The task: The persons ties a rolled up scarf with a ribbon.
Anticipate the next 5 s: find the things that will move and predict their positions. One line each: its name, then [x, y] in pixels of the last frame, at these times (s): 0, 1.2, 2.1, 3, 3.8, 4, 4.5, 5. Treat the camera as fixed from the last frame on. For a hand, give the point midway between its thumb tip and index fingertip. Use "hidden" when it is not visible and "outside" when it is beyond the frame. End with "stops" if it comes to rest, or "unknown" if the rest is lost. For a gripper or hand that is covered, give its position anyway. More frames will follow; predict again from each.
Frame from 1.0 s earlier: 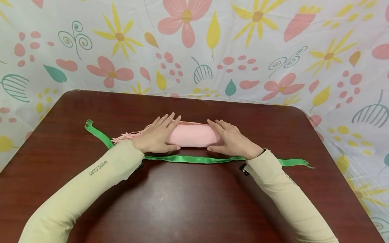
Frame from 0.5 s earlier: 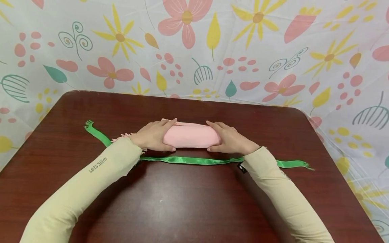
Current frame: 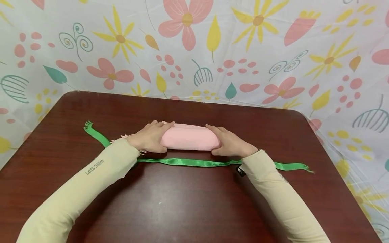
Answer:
rolled pink scarf: [190, 137] [188, 138] [192, 136] [197, 141] [196, 151] [196, 153] [192, 157] [189, 159]
left hand: [176, 135] [166, 136] [169, 126] [181, 122] [187, 119] [189, 119] [191, 120] [194, 122]
right hand: [216, 138] [218, 141] [221, 145] [220, 157] [214, 170] [212, 172] [204, 177] [198, 181]

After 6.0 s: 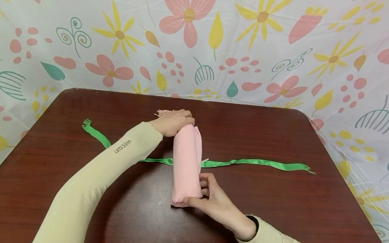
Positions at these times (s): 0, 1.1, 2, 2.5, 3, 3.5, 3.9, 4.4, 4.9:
left hand: [194, 126] [193, 122] [174, 132] [166, 149] [159, 158] [146, 162] [138, 160] [141, 156] [151, 152]
right hand: [196, 187] [200, 187] [215, 173] [225, 167] [229, 164] [233, 161] [237, 160] [239, 153] [234, 151]

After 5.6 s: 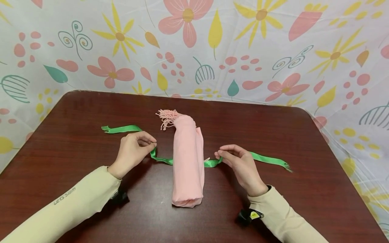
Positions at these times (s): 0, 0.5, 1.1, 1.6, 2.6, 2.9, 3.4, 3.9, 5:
green satin ribbon: [208, 164] [208, 164] [208, 162] [208, 161] [190, 144] [190, 142] [191, 145] stops
left hand: [162, 143] [164, 137] [170, 133] [181, 134] [196, 140] [197, 140] [203, 141] [203, 140] [197, 145]
right hand: [226, 150] [223, 148] [217, 145] [211, 143] [199, 144] [197, 145] [199, 144] [200, 145] [204, 144]

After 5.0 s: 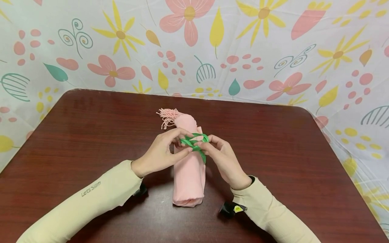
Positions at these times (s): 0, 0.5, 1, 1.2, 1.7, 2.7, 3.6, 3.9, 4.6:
green satin ribbon: [194, 146] [192, 149] [191, 150] [191, 150] [190, 150] [189, 152] stops
left hand: [198, 145] [193, 150] [184, 150] [179, 148] [170, 150] [153, 153] [147, 152] [145, 153] [137, 151]
right hand: [205, 144] [211, 145] [216, 143] [219, 143] [226, 143] [238, 144] [243, 146] [244, 148] [248, 151]

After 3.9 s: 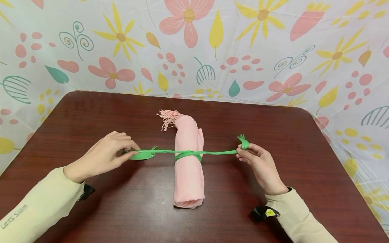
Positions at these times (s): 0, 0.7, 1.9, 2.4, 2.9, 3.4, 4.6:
left hand: [146, 154] [137, 153] [138, 153] [145, 156] [152, 159] [153, 160] [161, 156]
right hand: [244, 149] [248, 152] [248, 152] [244, 152] [241, 153] [242, 160] [234, 161]

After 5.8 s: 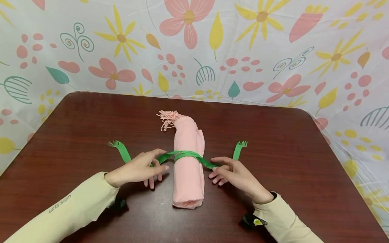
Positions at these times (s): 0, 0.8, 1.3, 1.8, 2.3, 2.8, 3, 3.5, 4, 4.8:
left hand: [175, 161] [173, 170] [172, 157] [172, 147] [171, 148] [172, 142] [172, 141] [174, 140] [180, 139] [189, 140]
right hand: [219, 166] [218, 163] [219, 155] [218, 152] [218, 151] [216, 149] [216, 148] [212, 146] [206, 144] [199, 142]

